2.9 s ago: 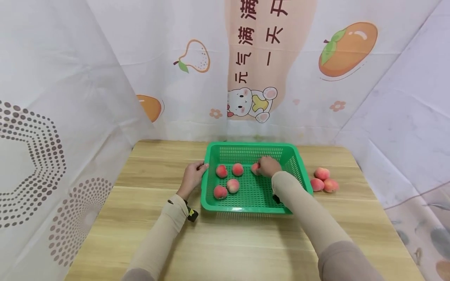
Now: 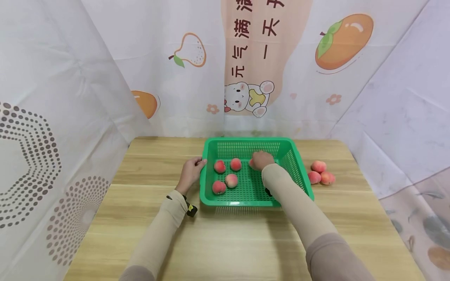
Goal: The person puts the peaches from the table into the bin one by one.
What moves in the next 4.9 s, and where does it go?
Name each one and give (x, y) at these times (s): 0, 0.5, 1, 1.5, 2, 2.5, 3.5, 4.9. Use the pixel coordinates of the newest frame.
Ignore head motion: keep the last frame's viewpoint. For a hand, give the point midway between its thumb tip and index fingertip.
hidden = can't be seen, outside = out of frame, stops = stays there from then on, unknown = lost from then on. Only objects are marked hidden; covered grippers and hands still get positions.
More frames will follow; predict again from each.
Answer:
right hand: (259, 163) (259, 164) (256, 161) (259, 151) (269, 146) (278, 142) (294, 138) (316, 154)

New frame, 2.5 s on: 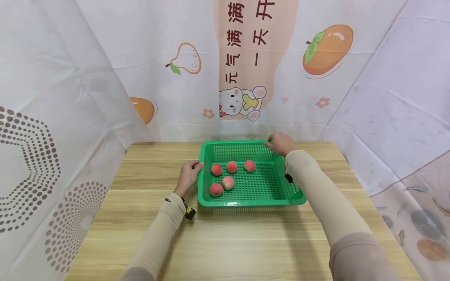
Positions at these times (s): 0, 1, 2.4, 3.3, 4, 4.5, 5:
right hand: (271, 144) (286, 140) (308, 154) (312, 174) (312, 176) stops

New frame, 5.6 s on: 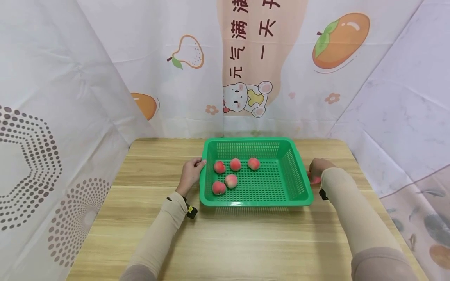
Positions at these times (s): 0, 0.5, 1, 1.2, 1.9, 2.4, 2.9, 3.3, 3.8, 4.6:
pink peach: (314, 178) (314, 178) (312, 171) (312, 167) (312, 162) (310, 157) (308, 150) (306, 146) (301, 143) (290, 144)
right hand: (318, 180) (318, 178) (317, 170) (317, 166) (318, 161) (316, 155) (313, 149) (310, 145) (306, 143) (295, 144)

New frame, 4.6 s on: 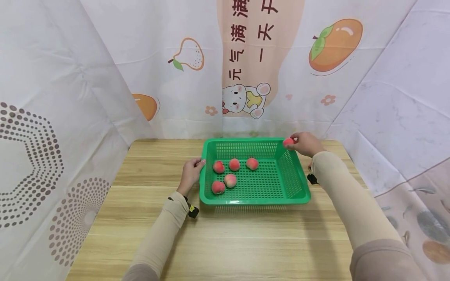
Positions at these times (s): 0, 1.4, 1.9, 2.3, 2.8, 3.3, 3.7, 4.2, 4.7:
pink peach: (288, 144) (277, 148) (274, 150) (272, 154) (271, 157) (270, 160) (269, 163) (267, 166) (267, 167)
right hand: (293, 144) (281, 148) (278, 151) (276, 153) (275, 156) (273, 160) (271, 162) (270, 166) (273, 167)

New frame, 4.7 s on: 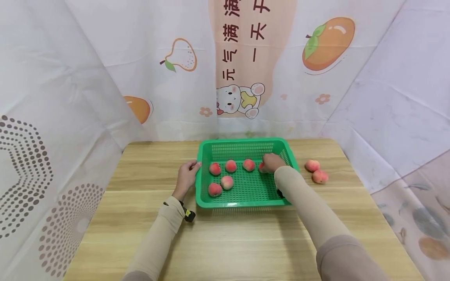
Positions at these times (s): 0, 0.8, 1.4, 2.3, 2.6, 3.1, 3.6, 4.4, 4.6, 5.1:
right hand: (270, 168) (269, 169) (269, 168) (267, 167) (269, 165) (264, 154) (270, 146) (288, 141) (291, 141) (300, 143)

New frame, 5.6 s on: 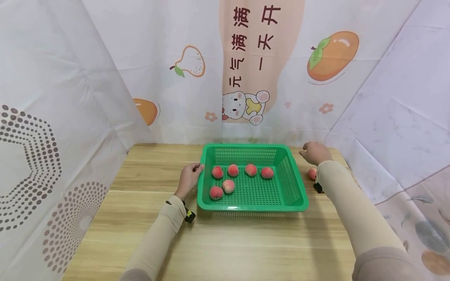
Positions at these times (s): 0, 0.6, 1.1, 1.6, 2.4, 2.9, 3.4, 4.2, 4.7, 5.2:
right hand: (308, 152) (314, 156) (316, 160) (317, 166) (318, 172) (314, 178) (314, 178) (315, 178) (316, 179) (313, 176)

